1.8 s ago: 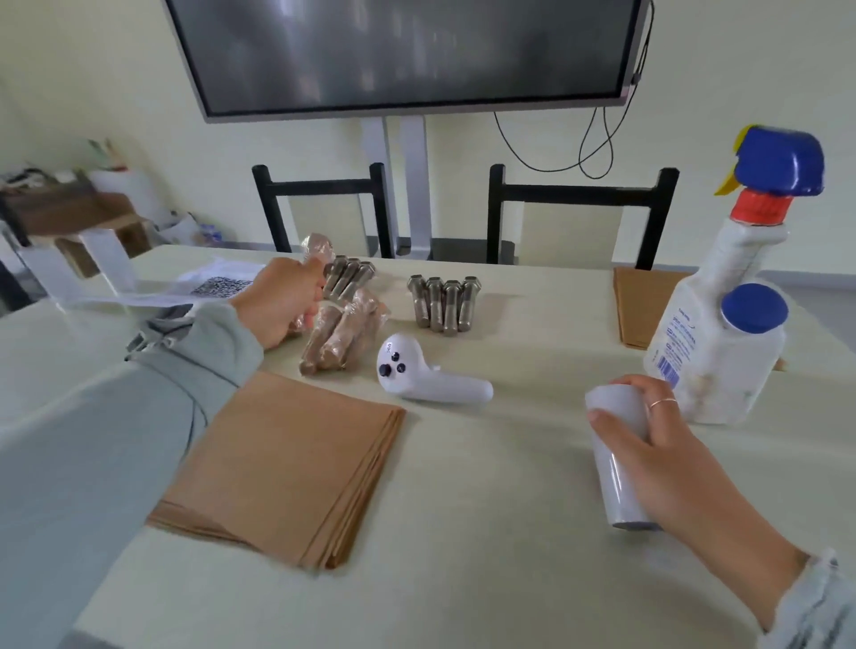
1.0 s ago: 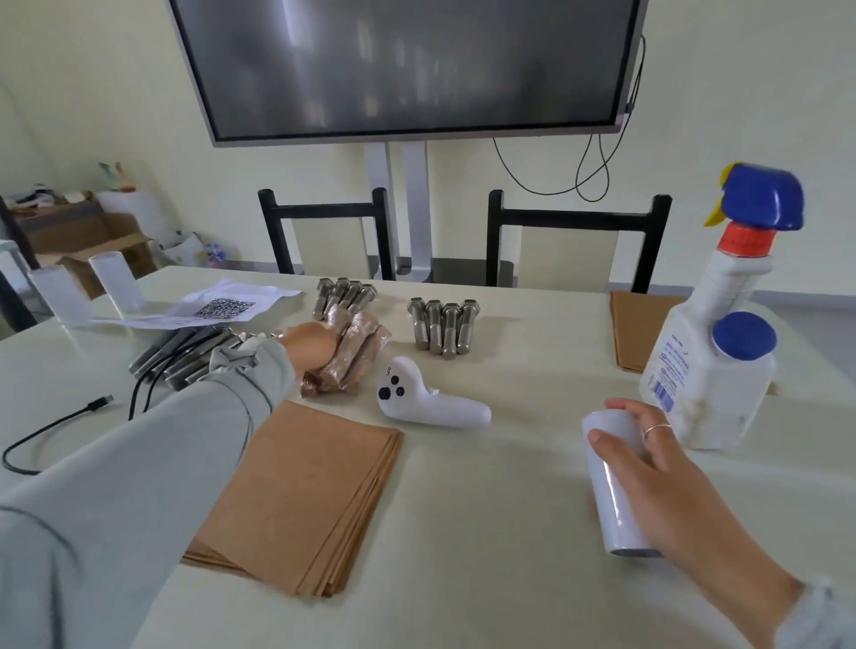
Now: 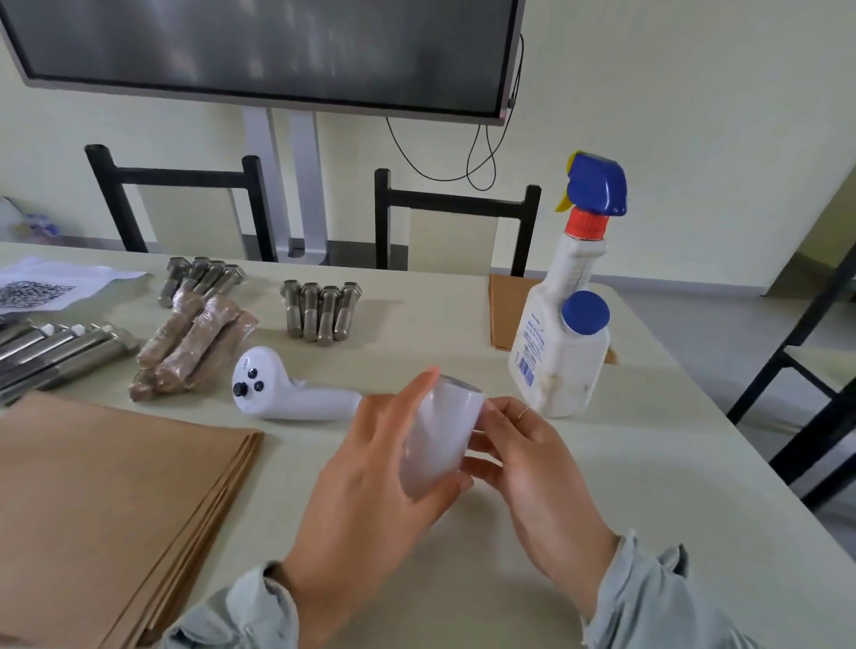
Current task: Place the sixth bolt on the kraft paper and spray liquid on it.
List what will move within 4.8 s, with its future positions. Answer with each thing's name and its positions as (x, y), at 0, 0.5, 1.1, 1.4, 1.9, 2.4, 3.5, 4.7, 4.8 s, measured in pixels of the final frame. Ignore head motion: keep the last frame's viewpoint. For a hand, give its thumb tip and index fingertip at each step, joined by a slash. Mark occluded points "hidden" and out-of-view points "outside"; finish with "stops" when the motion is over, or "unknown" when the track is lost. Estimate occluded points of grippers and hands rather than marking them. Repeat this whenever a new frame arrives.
roll of plastic wrap: (436, 438) (450, 442) (385, 438) (373, 434) (380, 495) (371, 521) (211, 547) (214, 522) (214, 522)
kraft paper sheet: (100, 508) (100, 508) (100, 508) (100, 508) (100, 508) (100, 508) (100, 508) (41, 489) (57, 478)
left hand: (476, 487)/(451, 377) (436, 450)/(446, 385) (373, 382)/(428, 404) (371, 371)/(400, 390) (444, 454)/(409, 444) (387, 445)/(360, 398) (231, 495)/(261, 453) (164, 469)/(165, 453) (134, 466)/(146, 477)
right hand: (474, 403)/(456, 421) (510, 424)/(491, 426) (526, 395)/(509, 410) (533, 401)/(518, 413) (602, 475)/(585, 440) (615, 489)/(588, 459) (607, 485)/(584, 443) (596, 471)/(582, 430) (596, 474)/(582, 430)

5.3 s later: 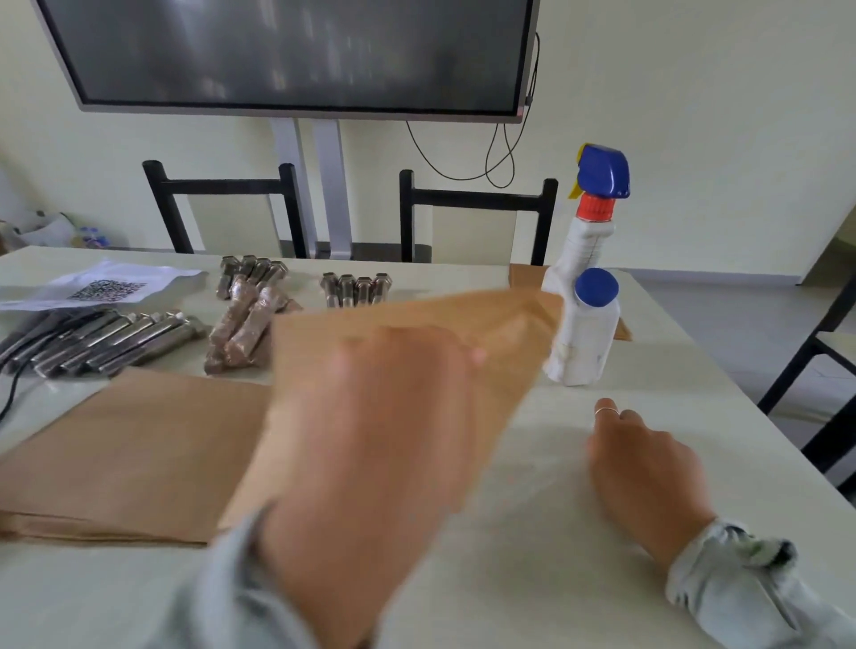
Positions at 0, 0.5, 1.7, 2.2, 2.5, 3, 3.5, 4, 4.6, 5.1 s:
kraft paper sheet: (401, 388) (455, 475) (466, 491) stops
steel hex bolt: (380, 286) (380, 286) (376, 294) (410, 334) (434, 363) (483, 421) (478, 451) stops
white spray bottle with blue trigger head: (583, 301) (583, 301) (583, 301) (583, 301) (583, 301) (583, 301) (583, 301) (578, 300) (683, 498) (718, 565)
left hand: (473, 370)/(449, 389) (511, 451)/(524, 476) (504, 435)/(513, 409) unknown
right hand: (606, 426)/(596, 390) (613, 429)/(597, 391) (376, 284)/(396, 299) unknown

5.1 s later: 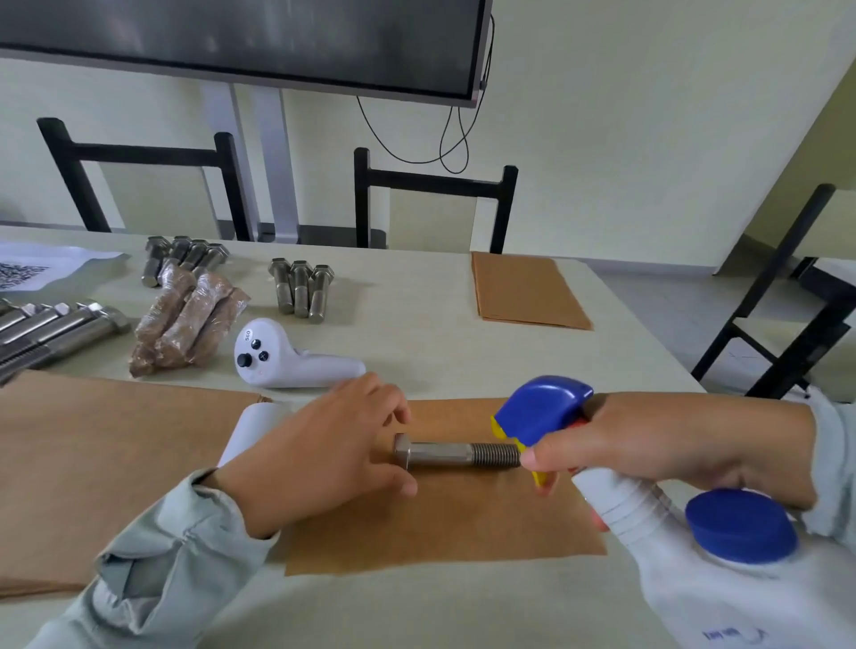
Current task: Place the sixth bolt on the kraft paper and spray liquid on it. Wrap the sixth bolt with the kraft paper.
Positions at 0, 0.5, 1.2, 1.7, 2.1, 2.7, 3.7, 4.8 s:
kraft paper sheet: (441, 491) (441, 491) (441, 491) (441, 491) (437, 497) (443, 451) (420, 447) (432, 443)
steel hex bolt: (457, 455) (457, 455) (457, 455) (442, 456) (424, 470) (431, 468) hidden hidden
white spray bottle with blue trigger head: (709, 562) (584, 300) (542, 290) stops
left hand: (427, 485)/(414, 425) (466, 625)/(446, 549) (434, 478)/(423, 421) (411, 465)/(407, 436) (383, 470)/(393, 435) (429, 591)/(407, 495) (380, 425)/(395, 419) (388, 481)/(389, 496)
right hand: (519, 467)/(542, 489) (544, 170)/(569, 186) (558, 179)/(578, 189) (519, 474)/(527, 408) (502, 598)/(490, 417) (498, 493)/(502, 421) (423, 472)/(406, 454) (465, 376)/(467, 388)

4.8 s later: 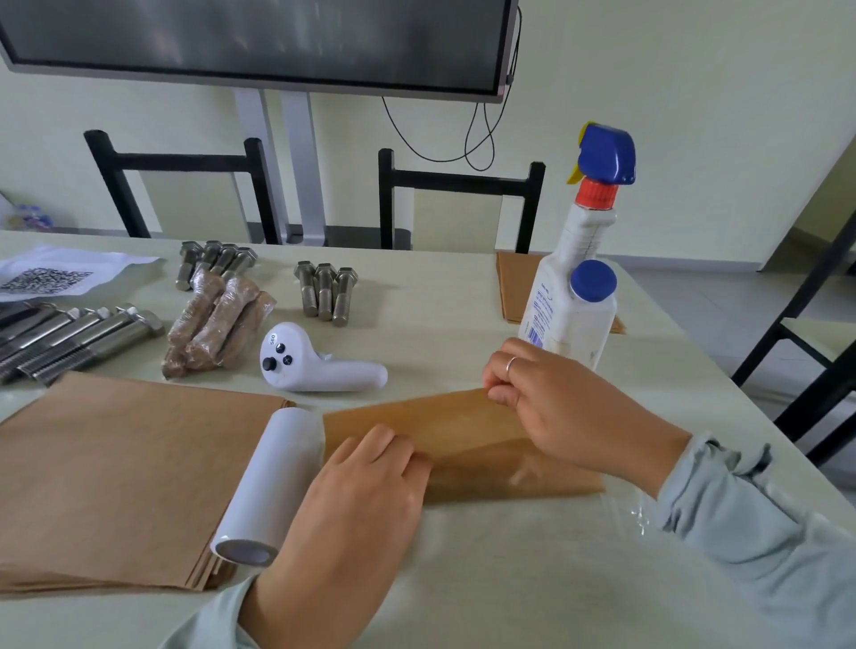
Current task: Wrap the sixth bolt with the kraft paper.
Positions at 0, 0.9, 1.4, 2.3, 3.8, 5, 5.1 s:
kraft paper sheet: (455, 448) (442, 474) (428, 480) (453, 496) (473, 487) (460, 493) (460, 494)
left hand: (408, 491)/(410, 506) (386, 480)/(396, 509) (349, 516)/(370, 520) (420, 522)/(406, 502) (434, 492)/(419, 499) (436, 499)/(422, 508) (436, 499)/(422, 503)
right hand: (488, 384)/(490, 397) (486, 480)/(438, 478) (478, 497)/(431, 488) (444, 482)/(425, 431) (511, 515)/(520, 490) (490, 485)/(500, 491) (493, 492)/(488, 504)

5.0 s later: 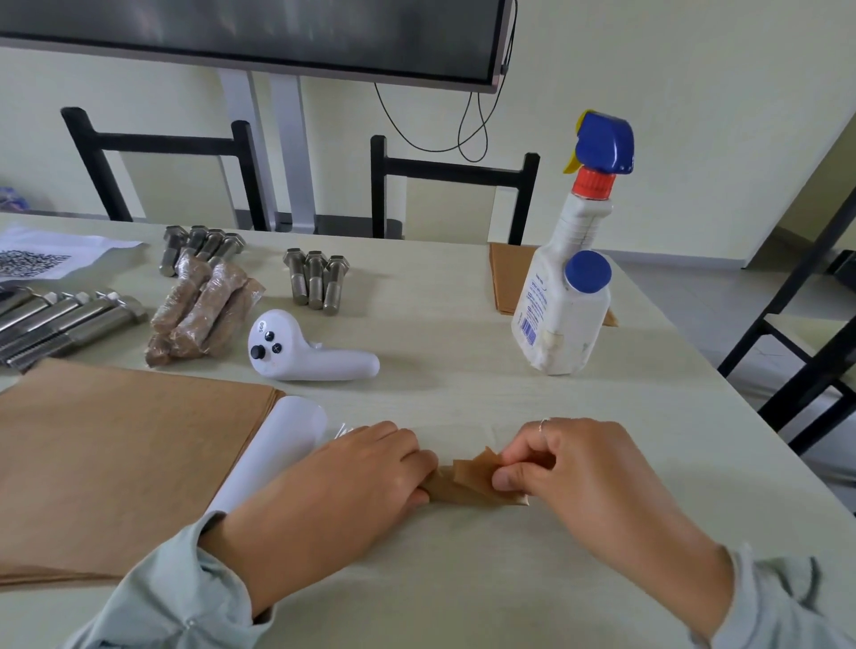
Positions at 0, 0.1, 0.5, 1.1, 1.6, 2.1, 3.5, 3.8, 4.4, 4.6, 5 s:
kraft paper sheet: (452, 483) (452, 484) (444, 485) (403, 477) (405, 479) (404, 477) (414, 477) stops
left hand: (428, 489)/(414, 498) (428, 488)/(414, 492) (419, 503)/(412, 486) (387, 515)/(362, 503) (378, 467)/(378, 433) (380, 474)/(419, 422) (358, 436)/(364, 426) (360, 438)/(360, 463) (341, 452)/(347, 462) (361, 476)/(361, 471) (354, 474)/(354, 469)
right hand: (483, 474)/(493, 480) (485, 482)/(481, 494) (466, 502)/(462, 495) (462, 499)/(458, 486) (462, 500)/(458, 484) (462, 514)/(459, 492) (463, 514)/(457, 498) (467, 511)/(459, 502) (454, 489)/(443, 470) (449, 487)/(439, 460) (450, 491)/(443, 469)

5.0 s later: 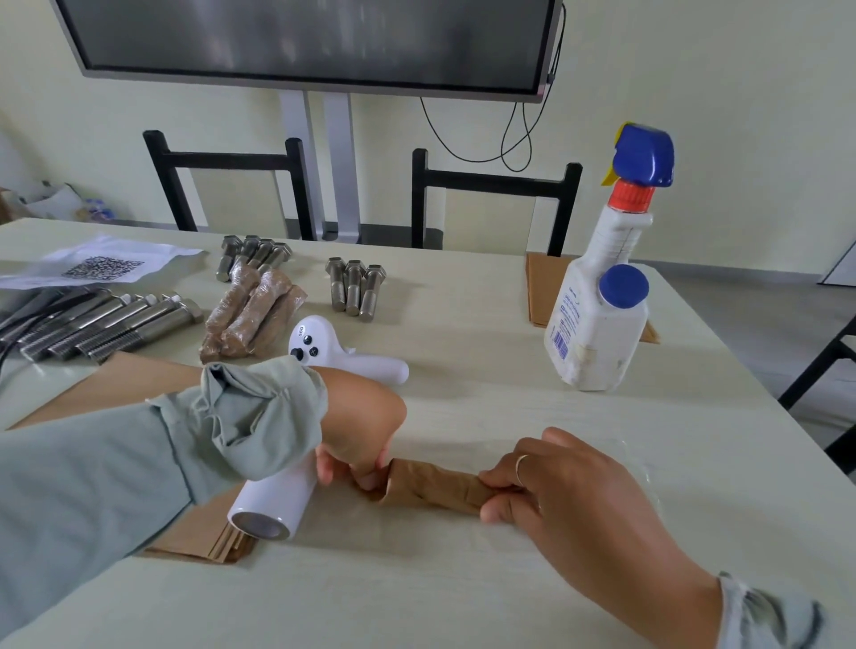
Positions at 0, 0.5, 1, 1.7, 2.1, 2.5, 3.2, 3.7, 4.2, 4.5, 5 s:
kraft paper sheet: (435, 486) (433, 486) (434, 486) (439, 484) (448, 485) (457, 486) (463, 486) (458, 487) (468, 491) (474, 493) (476, 479)
left hand: (379, 477)/(378, 471) (339, 456)/(342, 475) (363, 447)/(359, 461) (374, 465)/(400, 429) (422, 528)/(412, 461) (484, 544)/(513, 514) (468, 536)/(492, 493) (474, 536)/(494, 514) (441, 517)/(480, 460) (441, 505)/(446, 491) (441, 520)/(452, 477)
right hand: (470, 501)/(464, 478) (471, 498)/(458, 476) (468, 499)/(461, 468) (468, 498)/(460, 473) (472, 508)/(466, 471) (481, 495)/(482, 421) (645, 442)/(642, 462) (464, 416)/(451, 395) (471, 438)/(424, 419) (494, 422)/(463, 391) (533, 496)/(521, 463)

